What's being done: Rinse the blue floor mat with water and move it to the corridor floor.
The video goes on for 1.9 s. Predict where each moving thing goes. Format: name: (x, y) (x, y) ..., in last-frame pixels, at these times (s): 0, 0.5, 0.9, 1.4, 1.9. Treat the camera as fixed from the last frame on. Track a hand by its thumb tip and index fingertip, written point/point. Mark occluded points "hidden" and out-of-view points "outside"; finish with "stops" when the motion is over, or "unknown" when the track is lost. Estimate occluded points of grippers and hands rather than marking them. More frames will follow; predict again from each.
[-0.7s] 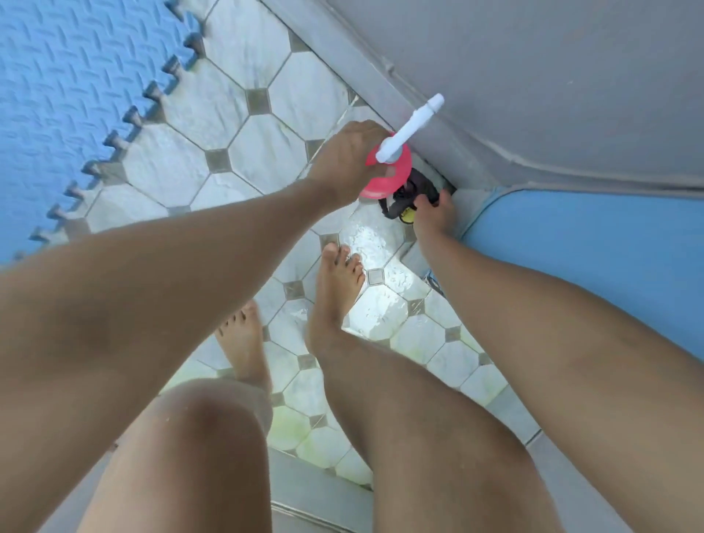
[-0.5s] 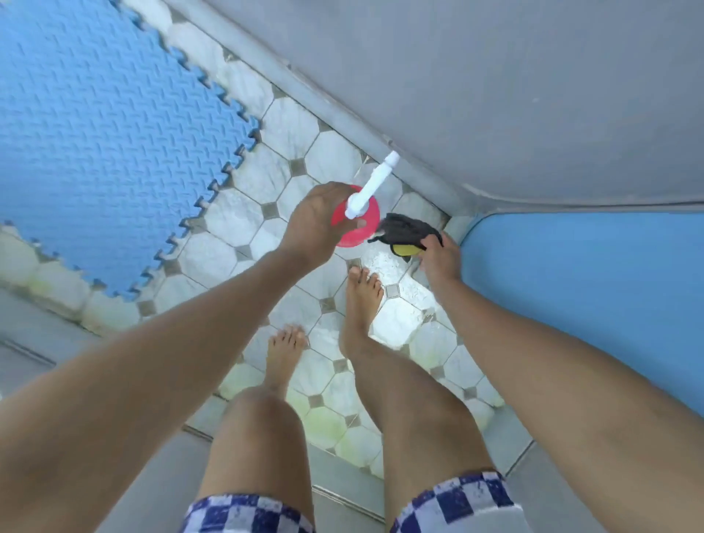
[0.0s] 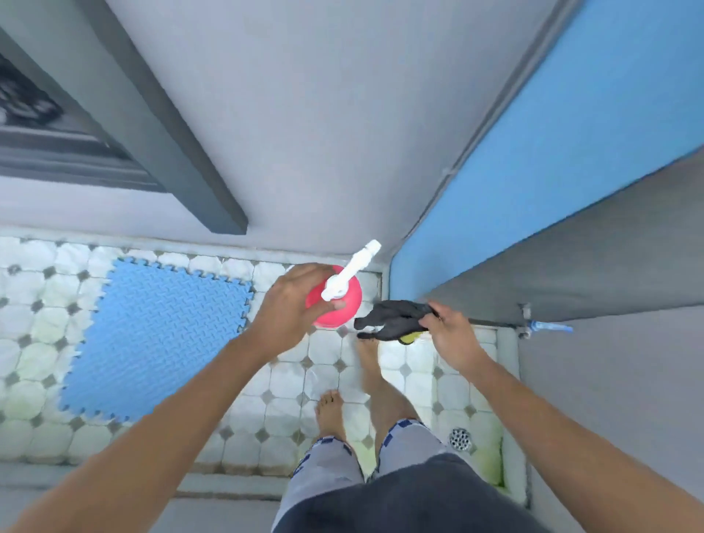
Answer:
pink spray bottle with white trigger: (336, 297) outside outside outside outside
black gloves bunched with yellow sponge: (396, 320) outside outside outside outside
left hand: (342, 305)/(340, 277) outside outside outside outside
right hand: (425, 318)/(423, 323) outside outside outside outside

